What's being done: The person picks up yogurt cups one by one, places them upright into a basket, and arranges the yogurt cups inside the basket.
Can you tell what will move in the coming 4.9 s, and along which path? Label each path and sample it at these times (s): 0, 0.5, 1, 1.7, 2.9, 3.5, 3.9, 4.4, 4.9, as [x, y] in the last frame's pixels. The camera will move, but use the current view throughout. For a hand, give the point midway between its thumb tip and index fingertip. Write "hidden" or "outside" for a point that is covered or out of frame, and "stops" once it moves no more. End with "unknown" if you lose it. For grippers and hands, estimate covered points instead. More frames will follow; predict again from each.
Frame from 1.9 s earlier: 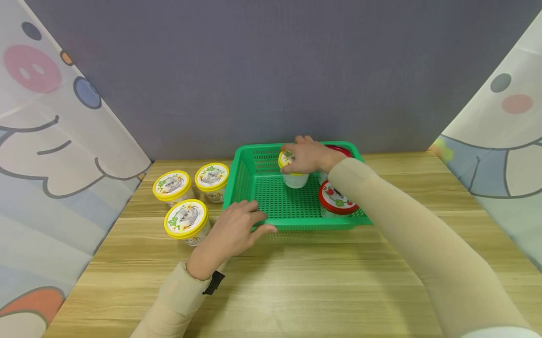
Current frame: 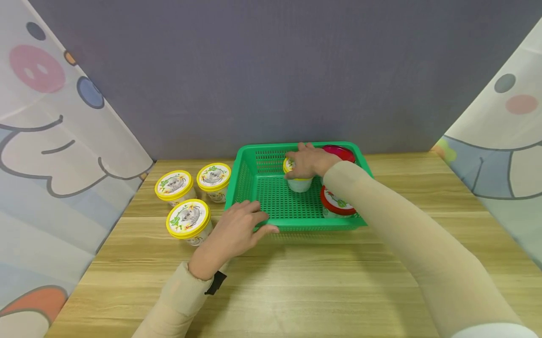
right hand: [285, 166] [283, 165] [281, 157] [292, 157] [327, 176] [336, 195] [341, 206] [346, 218] [346, 225]

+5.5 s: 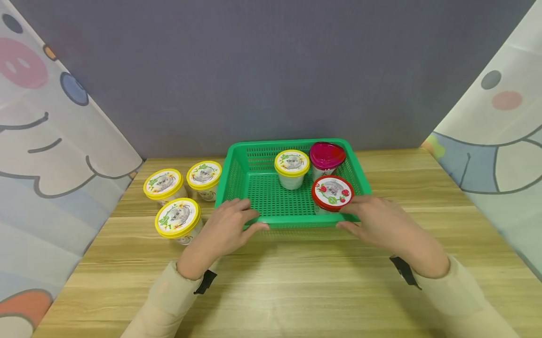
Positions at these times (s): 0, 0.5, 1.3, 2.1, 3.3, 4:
left hand: [259, 230] [259, 230] [259, 230] [246, 210] [204, 211] [192, 210]

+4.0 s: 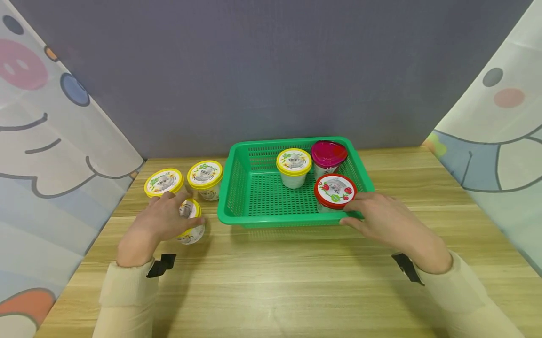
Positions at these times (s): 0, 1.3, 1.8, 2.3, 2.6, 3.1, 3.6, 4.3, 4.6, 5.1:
yellow-lidded yogurt cup: [185, 221] [191, 219] [191, 218] [191, 215] [191, 214] [191, 207] [192, 200] [199, 187] [206, 184] [219, 176]
left hand: [193, 209] [198, 207] [200, 207] [197, 202] [198, 201] [197, 194] [199, 186] [208, 173] [212, 171] [227, 162]

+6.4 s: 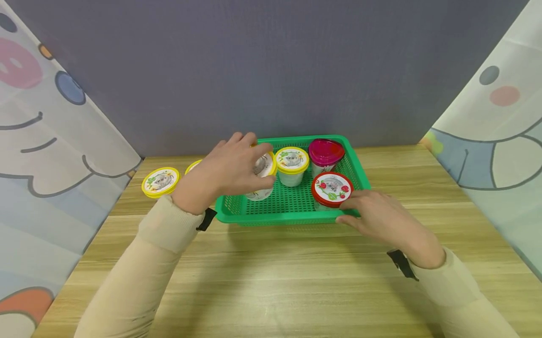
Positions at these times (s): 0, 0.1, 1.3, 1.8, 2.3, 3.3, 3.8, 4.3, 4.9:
yellow-lidded yogurt cup: [257, 174] [261, 173] [285, 174] [288, 181] [292, 188] [292, 193] stops
left hand: [269, 165] [273, 164] [302, 165] [307, 172] [310, 181] [312, 191] [312, 194] [312, 191] [312, 182]

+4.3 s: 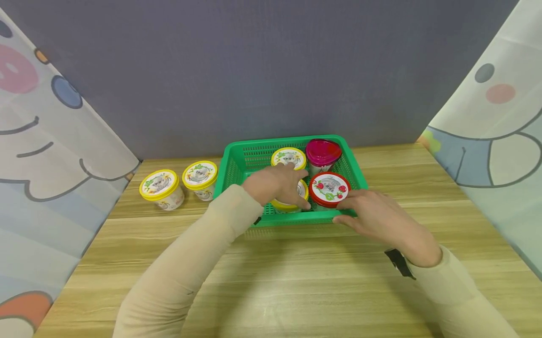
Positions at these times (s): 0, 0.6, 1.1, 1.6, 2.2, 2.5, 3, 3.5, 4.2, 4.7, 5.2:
left hand: [309, 191] [309, 182] [302, 176] [283, 173] unknown

